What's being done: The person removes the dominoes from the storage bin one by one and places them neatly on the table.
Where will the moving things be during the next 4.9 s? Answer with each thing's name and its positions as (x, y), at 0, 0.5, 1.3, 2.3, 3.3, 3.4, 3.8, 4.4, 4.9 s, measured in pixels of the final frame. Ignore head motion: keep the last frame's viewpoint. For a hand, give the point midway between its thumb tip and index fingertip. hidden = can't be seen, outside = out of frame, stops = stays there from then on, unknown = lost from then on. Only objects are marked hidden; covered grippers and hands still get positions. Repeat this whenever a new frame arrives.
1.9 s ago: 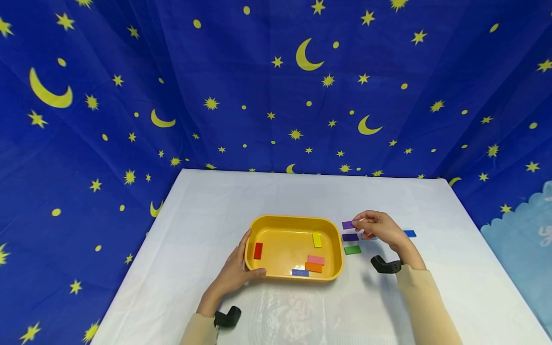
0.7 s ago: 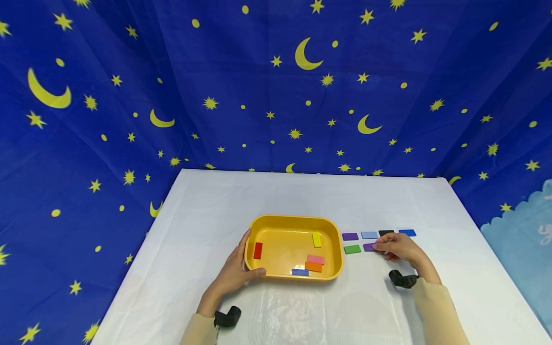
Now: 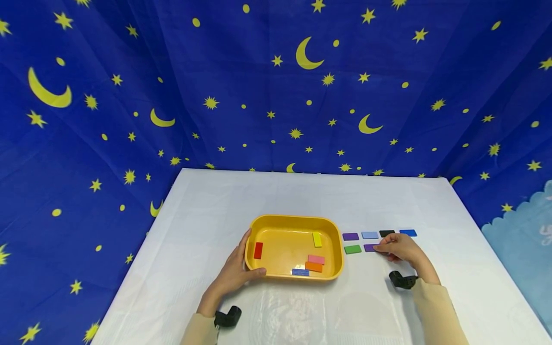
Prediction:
red domino: (258, 250) (258, 250) (258, 250) (258, 250) (266, 248) (269, 248) (276, 249) stops
right hand: (376, 249) (378, 246) (331, 218) (266, 243) (272, 247) (274, 247) (282, 249) stops

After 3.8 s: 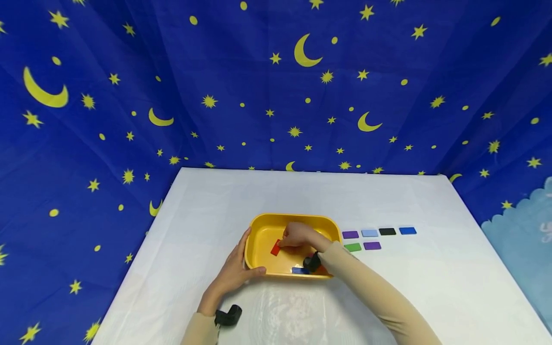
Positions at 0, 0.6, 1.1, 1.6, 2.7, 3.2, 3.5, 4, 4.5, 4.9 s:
red domino: (276, 247) (278, 247) (279, 248) (277, 248) (279, 244) (287, 235) (310, 228) (358, 219) (384, 236) (390, 245)
right hand: (282, 248) (276, 243) (280, 245) (274, 248) (282, 246) (290, 238) (313, 227) (362, 216) (387, 234) (394, 243)

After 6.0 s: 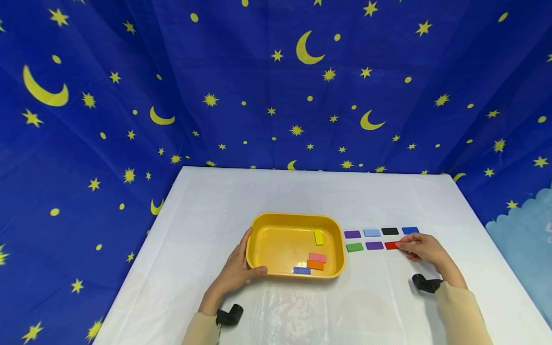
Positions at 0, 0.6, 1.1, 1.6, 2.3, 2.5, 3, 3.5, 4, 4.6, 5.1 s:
blue domino: (302, 270) (302, 270) (302, 270) (302, 270) (302, 270) (300, 270) (293, 260) (291, 255) (293, 258) (292, 258) (291, 253)
right hand: (397, 246) (399, 245) (370, 223) (310, 242) (297, 258) (297, 262) (294, 257) (288, 247) (288, 255) (290, 258) (294, 256)

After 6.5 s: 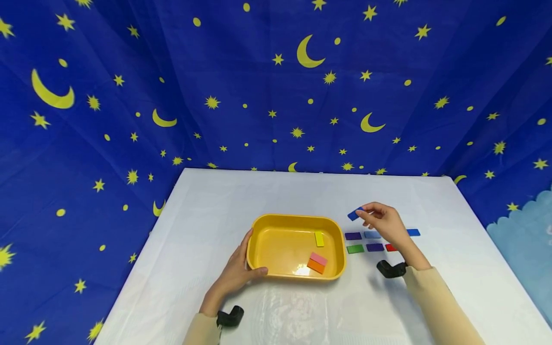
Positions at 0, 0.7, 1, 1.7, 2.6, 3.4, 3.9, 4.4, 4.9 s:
blue domino: (354, 214) (407, 235) (411, 242) stops
orange domino: (316, 266) (316, 266) (316, 266) (316, 266) (316, 266) (316, 266) (316, 266) (314, 267) (293, 256)
right hand: (356, 213) (412, 231) (416, 238) (417, 244) (421, 245) (362, 221) (309, 246) (310, 259) (294, 250)

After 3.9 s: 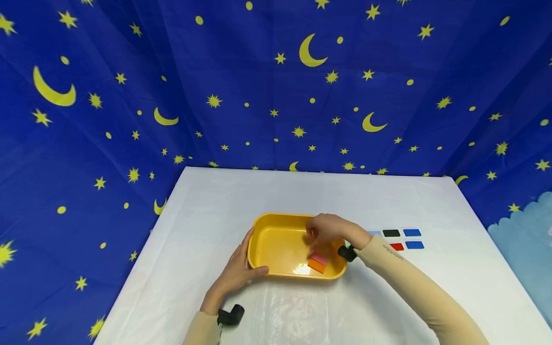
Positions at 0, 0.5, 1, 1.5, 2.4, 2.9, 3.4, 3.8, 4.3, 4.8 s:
orange domino: (317, 265) (315, 266) (294, 256) (294, 256) (296, 253) (295, 253) (293, 249) (293, 249) (295, 249) (302, 236)
right hand: (310, 245) (311, 258) (295, 250) (289, 251) (291, 250) (291, 253) (296, 249) (297, 250) (298, 249) (306, 236)

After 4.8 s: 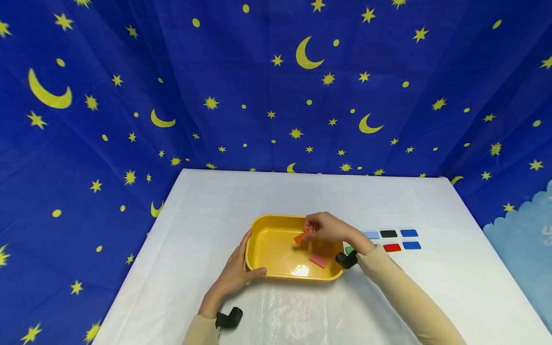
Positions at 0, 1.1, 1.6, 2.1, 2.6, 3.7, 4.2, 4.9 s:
orange domino: (300, 238) (358, 249) (354, 264) stops
right hand: (304, 237) (361, 247) (358, 261) (359, 265) (360, 265) (343, 239) (311, 244) (311, 256)

